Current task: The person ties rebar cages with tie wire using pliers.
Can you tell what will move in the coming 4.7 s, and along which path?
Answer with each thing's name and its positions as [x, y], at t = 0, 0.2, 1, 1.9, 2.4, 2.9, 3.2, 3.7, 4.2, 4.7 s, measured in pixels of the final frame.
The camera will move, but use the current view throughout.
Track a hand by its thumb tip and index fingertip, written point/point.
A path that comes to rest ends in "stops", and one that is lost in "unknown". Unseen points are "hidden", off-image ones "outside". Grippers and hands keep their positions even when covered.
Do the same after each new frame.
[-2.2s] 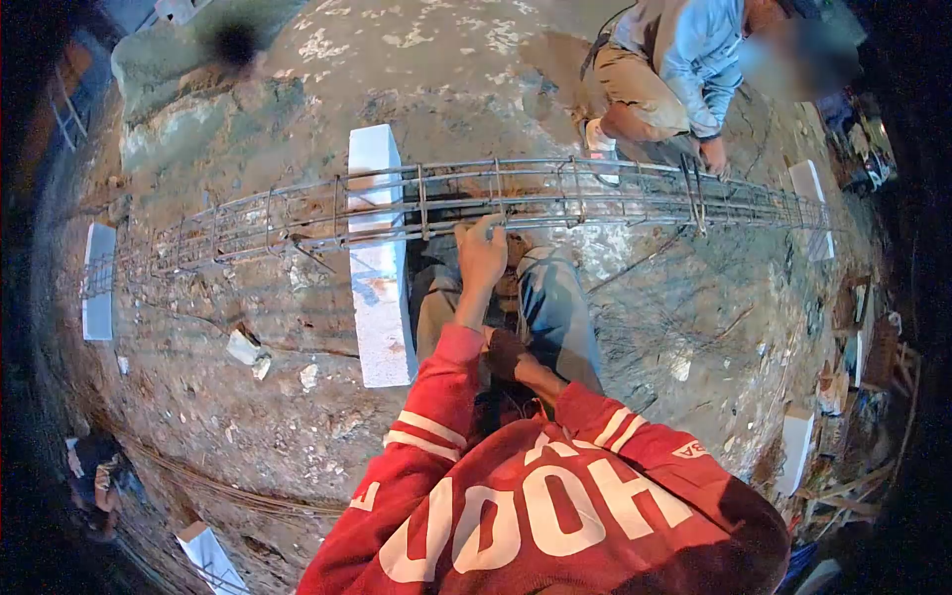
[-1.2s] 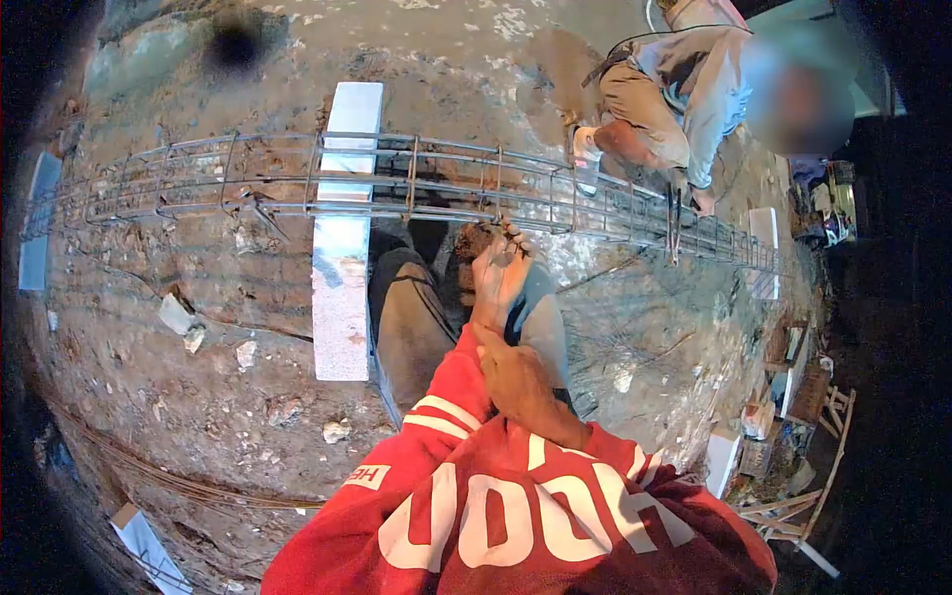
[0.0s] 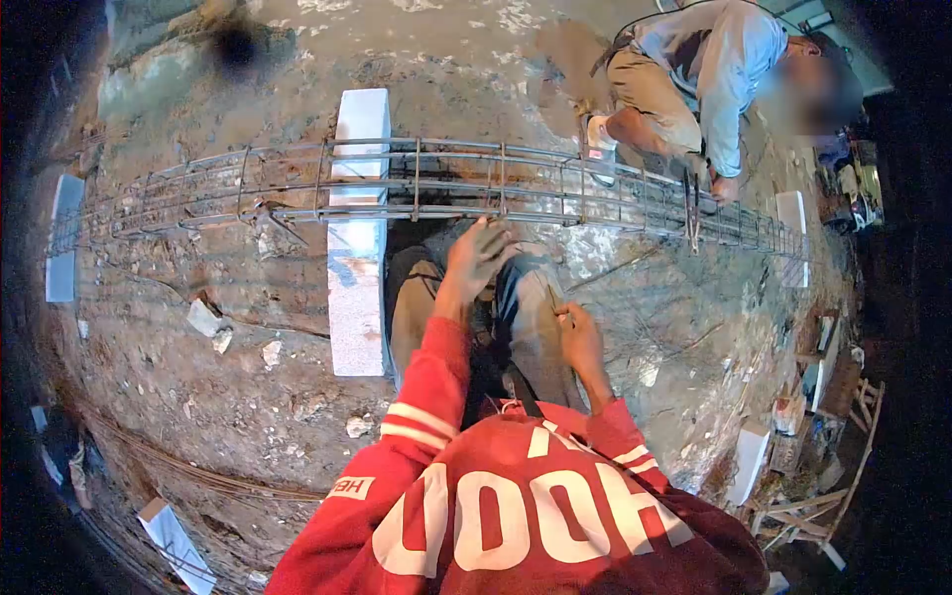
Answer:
long-handled metal pliers: [283, 223] [283, 223] [283, 223] [424, 153] [368, 201] [356, 228] [546, 194] [558, 265] [558, 255] [535, 250]
thin piece of tie wire: [552, 296] [556, 297] hidden hidden hidden hidden [470, 275] stops
left hand: [492, 223]/[499, 227] [493, 223]/[509, 223] [413, 213]/[388, 215] [441, 145]/[412, 157] [242, 200]/[228, 195] [298, 89]/[298, 74] [467, 107]/[449, 103] [519, 192]/[502, 176] [521, 188]/[508, 182] [512, 185]/[508, 185]
right hand: [562, 318]/[561, 315] [566, 316]/[562, 312] [562, 298]/[562, 281] [467, 324]/[479, 205] [360, 213]/[362, 220] [333, 244]/[334, 249] [561, 207]/[562, 177] [599, 287]/[598, 265] [567, 268]/[568, 266] [540, 267]/[545, 252]

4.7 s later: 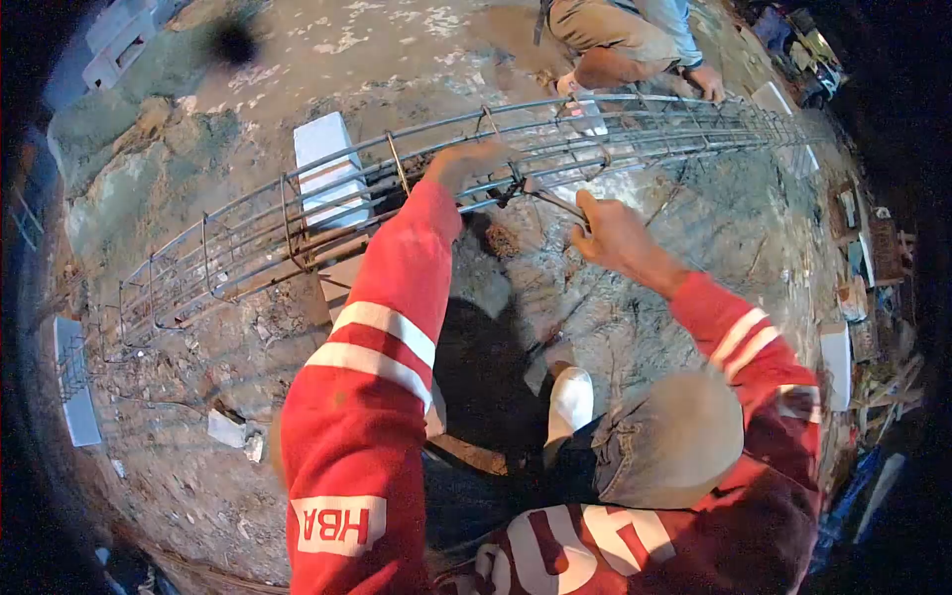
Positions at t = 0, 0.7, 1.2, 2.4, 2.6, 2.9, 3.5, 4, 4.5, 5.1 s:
long-handled metal pliers: [571, 211] [558, 253] [564, 253] [567, 230] [563, 233] [557, 235] [563, 250] [583, 228] [563, 255] [554, 251]
left hand: [513, 156]/[507, 164] [527, 157]/[513, 159] [516, 147]/[512, 151] [516, 152]/[507, 152] [513, 151]/[504, 153] [512, 149]/[516, 152] [512, 152]/[514, 152] [519, 153]/[516, 157] [516, 147]/[511, 147] [495, 136]/[458, 144]
right hand: [584, 229]/[583, 209] [550, 271]/[556, 267] [580, 275]/[579, 286] [600, 269]/[596, 264] [580, 274]/[585, 268] [574, 266]/[581, 259] [562, 285]/[582, 295] [606, 263]/[626, 241] [568, 297]/[571, 304] [584, 281]/[579, 308]

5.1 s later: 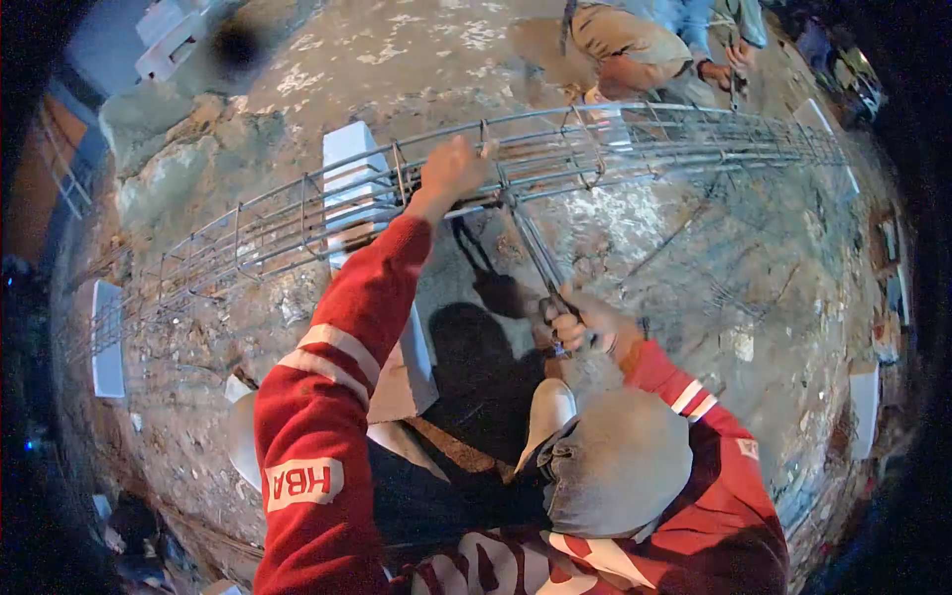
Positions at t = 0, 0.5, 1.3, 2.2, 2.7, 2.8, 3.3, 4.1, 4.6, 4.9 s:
long-handled metal pliers: [538, 256] [542, 265] [493, 134] [534, 141] [467, 173] [479, 177] stops
thin piece of tie wire: hidden hidden [393, 179] [265, 159] [208, 150] [269, 127] [257, 163] [215, 144] [209, 162] [216, 144]
left hand: [489, 145]/[459, 153] [461, 268]/[469, 255] [443, 131]/[452, 133] [283, 78]/[296, 76] [247, 111]/[257, 113] [261, 105]/[268, 111] [306, 135]/[320, 154] [265, 124]/[285, 126] [256, 147]/[262, 144] [262, 124]/[271, 112]
right hand: [565, 287]/[559, 314] [545, 274]/[519, 266] [489, 193]/[523, 185] [556, 201]/[576, 190] [464, 150]/[489, 122] [414, 105]/[430, 65] [340, 68]/[345, 74] [288, 120]/[295, 105] [318, 118]/[297, 148] [292, 142]/[294, 86]

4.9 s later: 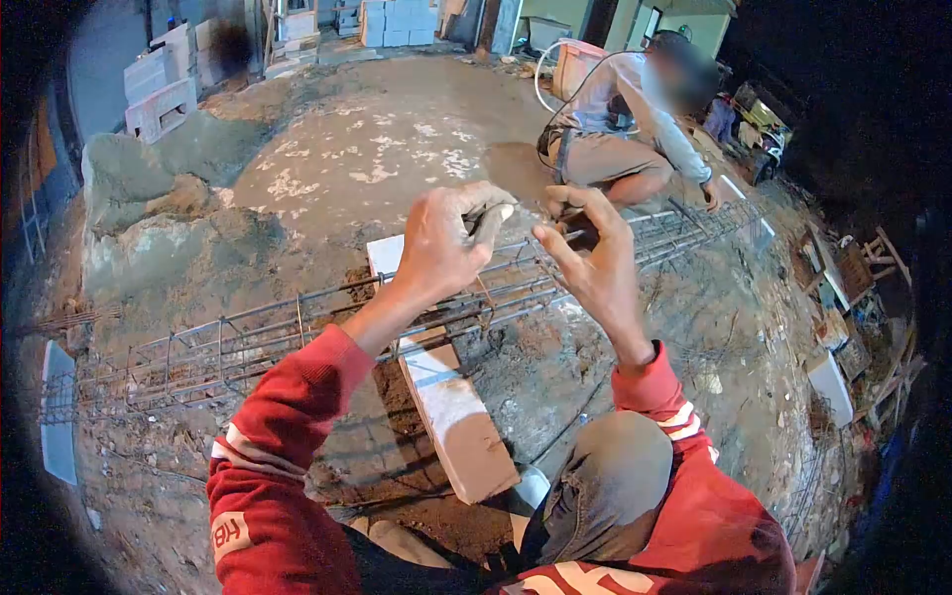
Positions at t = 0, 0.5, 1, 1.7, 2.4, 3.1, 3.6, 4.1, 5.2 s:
thin piece of tie wire: [528, 211] [540, 241] [476, 231] [467, 282] [388, 353] [391, 350] [391, 342] [404, 330] [414, 347]
left hand: [501, 210]/[507, 203] [538, 217]/[551, 207] [489, 162]/[496, 169] [396, 312]/[359, 320] [350, 313]/[346, 322] [377, 332]/[377, 329] [387, 320]/[379, 322] [399, 328]/[387, 326] [396, 338]/[387, 335]
right hand: [546, 230]/[555, 194] [528, 254]/[548, 281] [498, 258]/[478, 254] [560, 266]/[567, 266] [428, 394]/[410, 402] [398, 360]/[378, 367] [400, 363]/[389, 349] [417, 322]/[425, 327] [427, 349]/[415, 337]

